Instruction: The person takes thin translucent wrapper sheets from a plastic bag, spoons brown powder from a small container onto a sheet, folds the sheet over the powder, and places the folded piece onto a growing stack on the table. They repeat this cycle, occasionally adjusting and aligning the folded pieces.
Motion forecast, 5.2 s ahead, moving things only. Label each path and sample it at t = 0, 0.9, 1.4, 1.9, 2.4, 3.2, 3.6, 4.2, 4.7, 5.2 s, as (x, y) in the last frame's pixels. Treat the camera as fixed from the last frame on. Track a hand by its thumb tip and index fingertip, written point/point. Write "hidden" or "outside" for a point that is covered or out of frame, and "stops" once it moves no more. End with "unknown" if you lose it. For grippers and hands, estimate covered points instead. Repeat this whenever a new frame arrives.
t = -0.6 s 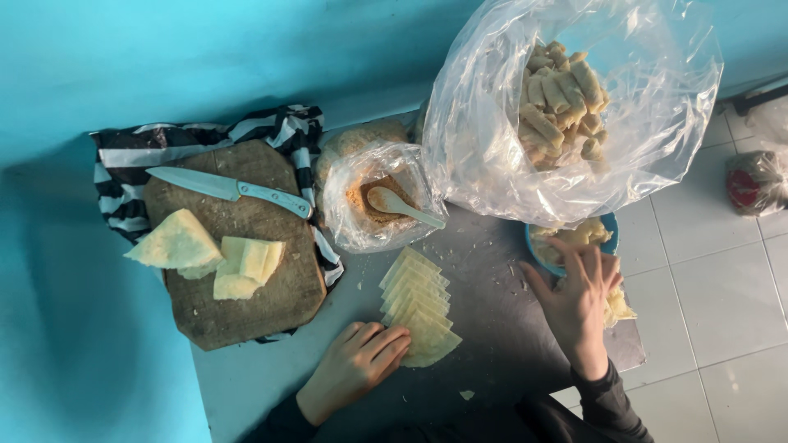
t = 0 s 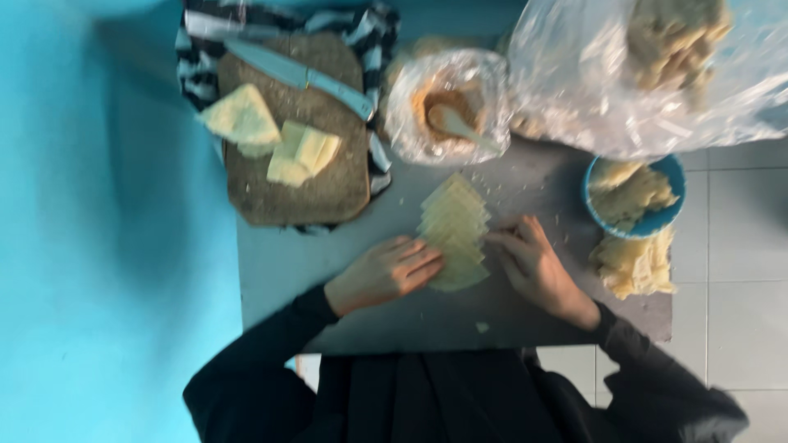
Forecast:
left hand: (421, 275)/(438, 261) (428, 283)/(437, 271) (429, 283)/(438, 270) (428, 283)/(437, 269) (427, 281)/(439, 268) (426, 282)/(439, 267) (425, 280)/(438, 265) (427, 280)/(439, 267) (442, 281)/(424, 272) (443, 281)/(424, 271)
right hand: (496, 249)/(483, 236) (496, 266)/(468, 240) (503, 242)/(459, 229) (497, 234)/(453, 216) (515, 218)/(468, 203) (491, 258)/(460, 236) (484, 249)/(456, 229) (508, 236)/(487, 209) (497, 253)/(454, 243) (506, 241)/(479, 212)

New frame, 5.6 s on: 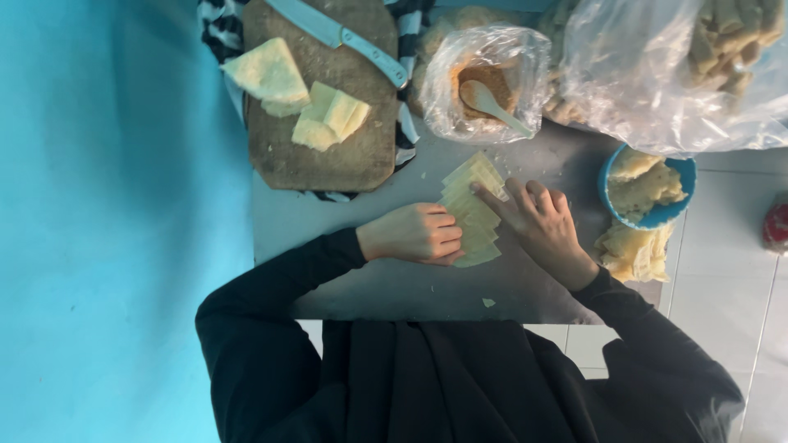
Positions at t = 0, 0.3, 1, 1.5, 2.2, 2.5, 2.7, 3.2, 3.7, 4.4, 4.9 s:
left hand: (460, 253)/(443, 244) (452, 256)/(446, 243) (453, 244)/(450, 231) (454, 242)/(449, 231) (446, 249)/(453, 237) (444, 232)/(453, 221) (445, 228)/(454, 215) (442, 228)/(452, 215) (442, 225)/(451, 214) (443, 219)/(452, 207) (444, 217)/(455, 206)
right hand: (513, 214)/(478, 183) (551, 210)/(528, 184) (585, 199)/(610, 181) (587, 202)/(608, 195) (520, 214)/(512, 196) (498, 209)/(481, 192) (497, 224)/(477, 195) (495, 224)/(472, 197) (515, 209)/(484, 184) (517, 202)/(482, 175) (591, 216)/(627, 193)

